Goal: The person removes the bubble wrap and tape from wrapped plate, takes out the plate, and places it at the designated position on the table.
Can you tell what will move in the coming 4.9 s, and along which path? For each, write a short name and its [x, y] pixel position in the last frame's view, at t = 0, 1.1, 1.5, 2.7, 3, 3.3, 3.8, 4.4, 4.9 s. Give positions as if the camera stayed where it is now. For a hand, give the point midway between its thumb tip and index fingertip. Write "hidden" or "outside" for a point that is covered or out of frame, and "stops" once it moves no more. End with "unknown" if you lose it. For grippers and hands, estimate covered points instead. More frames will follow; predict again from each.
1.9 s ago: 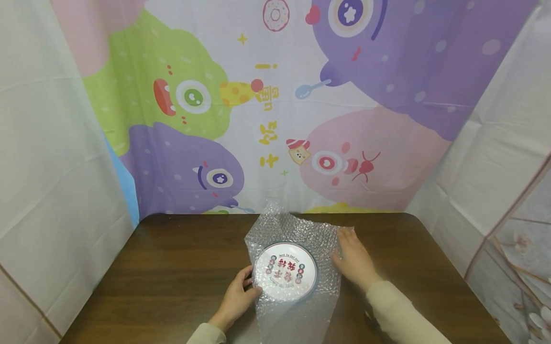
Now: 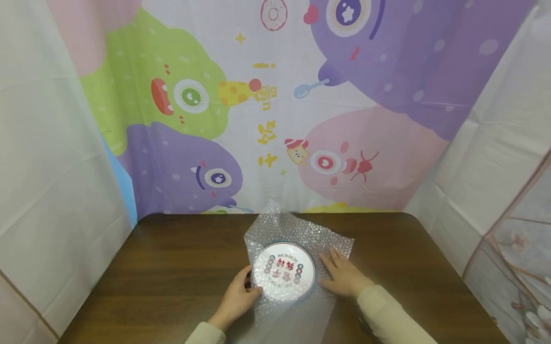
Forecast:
left hand: [255, 271] [279, 288] [274, 284] [243, 270] [242, 271] [237, 273] [224, 275] [222, 291] [226, 297]

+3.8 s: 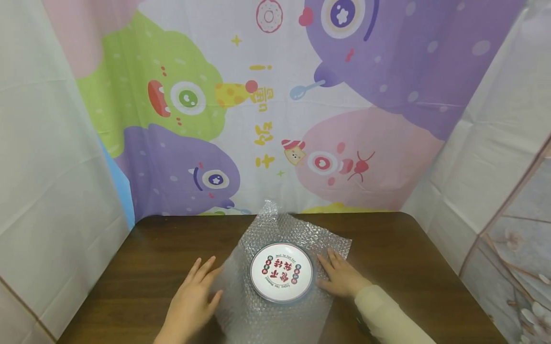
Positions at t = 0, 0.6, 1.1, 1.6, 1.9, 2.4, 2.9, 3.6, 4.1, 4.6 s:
left hand: [222, 276] [220, 292] [224, 298] [230, 294] [239, 281] [248, 281] [249, 287] [248, 288] unknown

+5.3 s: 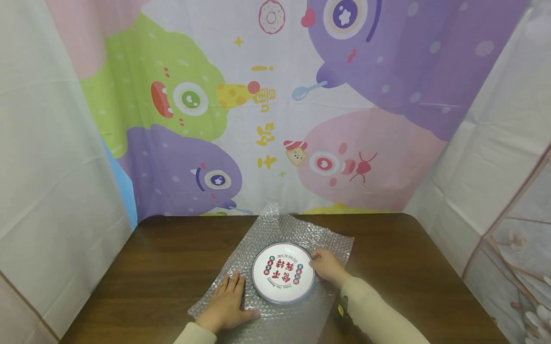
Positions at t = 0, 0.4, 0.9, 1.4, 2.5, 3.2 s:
white plate with red lettering and blue rim: [283, 273] [288, 268] [305, 257] [338, 252] [387, 271] [387, 273]
right hand: [307, 256] [311, 251] [329, 243] [360, 243] [410, 263] [410, 264]

